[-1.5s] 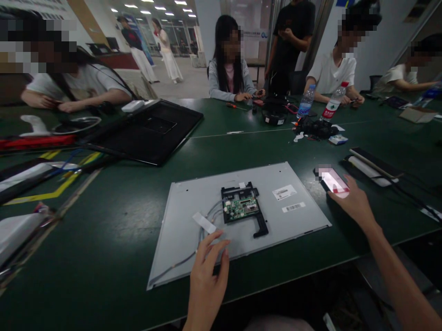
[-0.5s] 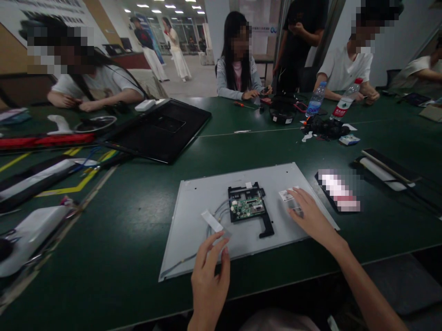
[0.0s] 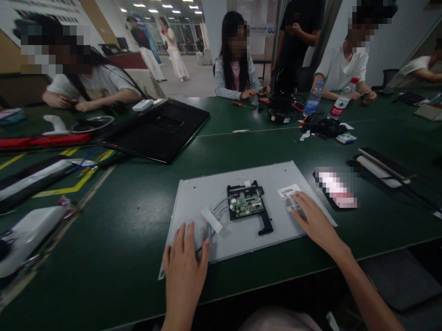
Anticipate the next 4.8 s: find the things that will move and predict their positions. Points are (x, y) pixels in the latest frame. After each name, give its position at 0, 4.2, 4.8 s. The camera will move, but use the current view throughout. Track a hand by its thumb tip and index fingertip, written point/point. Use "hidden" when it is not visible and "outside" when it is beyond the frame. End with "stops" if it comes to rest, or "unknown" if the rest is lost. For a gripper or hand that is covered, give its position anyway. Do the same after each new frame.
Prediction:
left hand: (206, 241)/(194, 223) (235, 255)/(244, 243) (233, 253)/(238, 235)
right hand: (295, 212)/(290, 196) (333, 221)/(331, 206) (293, 223)/(290, 202)

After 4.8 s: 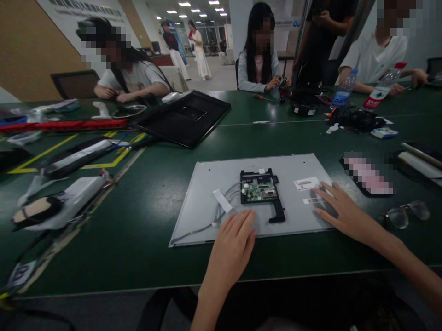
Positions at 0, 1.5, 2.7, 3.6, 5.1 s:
gray LCD panel: (261, 197) (192, 194) stops
circuit board in black bracket: (260, 189) (190, 186) (200, 182) stops
long white tape strip: (222, 200) (222, 200) (141, 192) hidden (161, 154)
left hand: (252, 231)/(258, 215) (213, 212)/(209, 188) (150, 191)/(150, 185) (177, 153)/(180, 151) (140, 168)/(139, 169)

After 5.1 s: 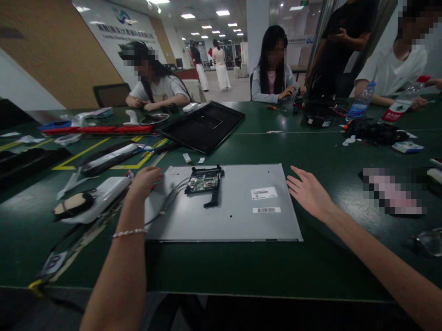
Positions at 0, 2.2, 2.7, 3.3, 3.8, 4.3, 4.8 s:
gray LCD panel: (220, 200) (220, 200) (220, 200) (239, 207) (244, 208) (262, 210) (279, 211)

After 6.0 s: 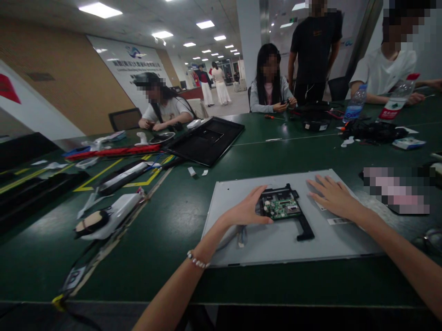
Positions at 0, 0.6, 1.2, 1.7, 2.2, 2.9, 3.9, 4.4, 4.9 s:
long white tape strip: (192, 171) (192, 171) (192, 171) (192, 171) (192, 171) (192, 171) (212, 183) (223, 190) (223, 194)
small white tape piece: (205, 172) (205, 172) (205, 172) (205, 172) (205, 170) hidden (240, 194) (240, 194) (259, 191)
left hand: (272, 224)/(268, 185) (276, 225)/(270, 186) (199, 176)/(201, 167) (199, 176)/(202, 174) (203, 175)/(204, 177) (225, 193)/(230, 193) (213, 184)/(211, 182) (222, 196)/(226, 198) (233, 207)/(234, 205)
right hand: (310, 194)/(308, 182) (294, 215)/(285, 185) (294, 215)/(286, 184) unknown

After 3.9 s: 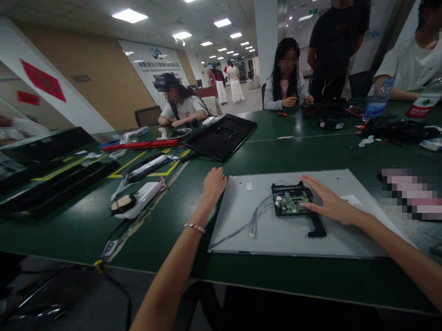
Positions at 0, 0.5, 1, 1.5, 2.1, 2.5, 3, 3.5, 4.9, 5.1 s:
long white tape strip: (224, 175) (233, 181) (233, 185) (234, 189) (234, 189) (234, 189) (234, 189) (234, 189) (253, 208) (255, 204)
small white tape piece: (249, 186) (249, 186) (267, 185) (287, 184) (288, 184) (289, 184) (291, 182) stops
left hand: (224, 176)/(222, 174) (233, 187)/(235, 189) (242, 198)/(243, 196) (282, 222)/(282, 196) (282, 219)/(282, 197) (283, 219)/(282, 197) (284, 218)/(283, 196) (283, 216)/(282, 190) (253, 219)/(256, 206) (253, 227)/(255, 211)
right hand: (304, 204)/(299, 179) (256, 194)/(253, 189) (256, 186)/(256, 188) (292, 184)/(290, 186) (294, 187)/(289, 188) (294, 187)/(289, 188) (299, 185)/(295, 188) (298, 186)/(293, 186) (261, 210)/(248, 202) (262, 209)/(257, 212)

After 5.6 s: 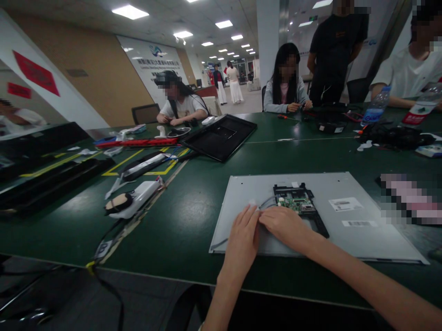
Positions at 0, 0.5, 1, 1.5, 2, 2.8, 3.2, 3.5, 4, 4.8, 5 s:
gray LCD panel: (299, 213) (299, 213) (299, 213) (300, 209) (281, 210) (229, 204) (219, 199) stops
circuit board in black bracket: (295, 200) (295, 200) (295, 200) (295, 200) (295, 200) (295, 200) (295, 200) (295, 200) (209, 182) stops
long white tape strip: (254, 207) (256, 208) (261, 210) (187, 190) (187, 190) (187, 190) (187, 190) (187, 190) (187, 190) (178, 184) (177, 181)
left hand: (253, 226)/(263, 212) (256, 224)/(264, 214) (261, 222)/(261, 210) (219, 216)/(210, 205) (192, 227)/(168, 221) (185, 236)/(163, 231) (191, 234)/(167, 226) (223, 215)/(214, 194) (223, 195)/(215, 180) (180, 193)/(182, 187) (176, 185)/(179, 182)
right hand: (264, 222)/(260, 224) (265, 250)/(257, 230) (313, 235)/(301, 214) (377, 198)/(374, 188) (353, 205)/(351, 189) (266, 229)/(265, 207) (252, 222)/(253, 202) (251, 221)/(252, 203) unknown

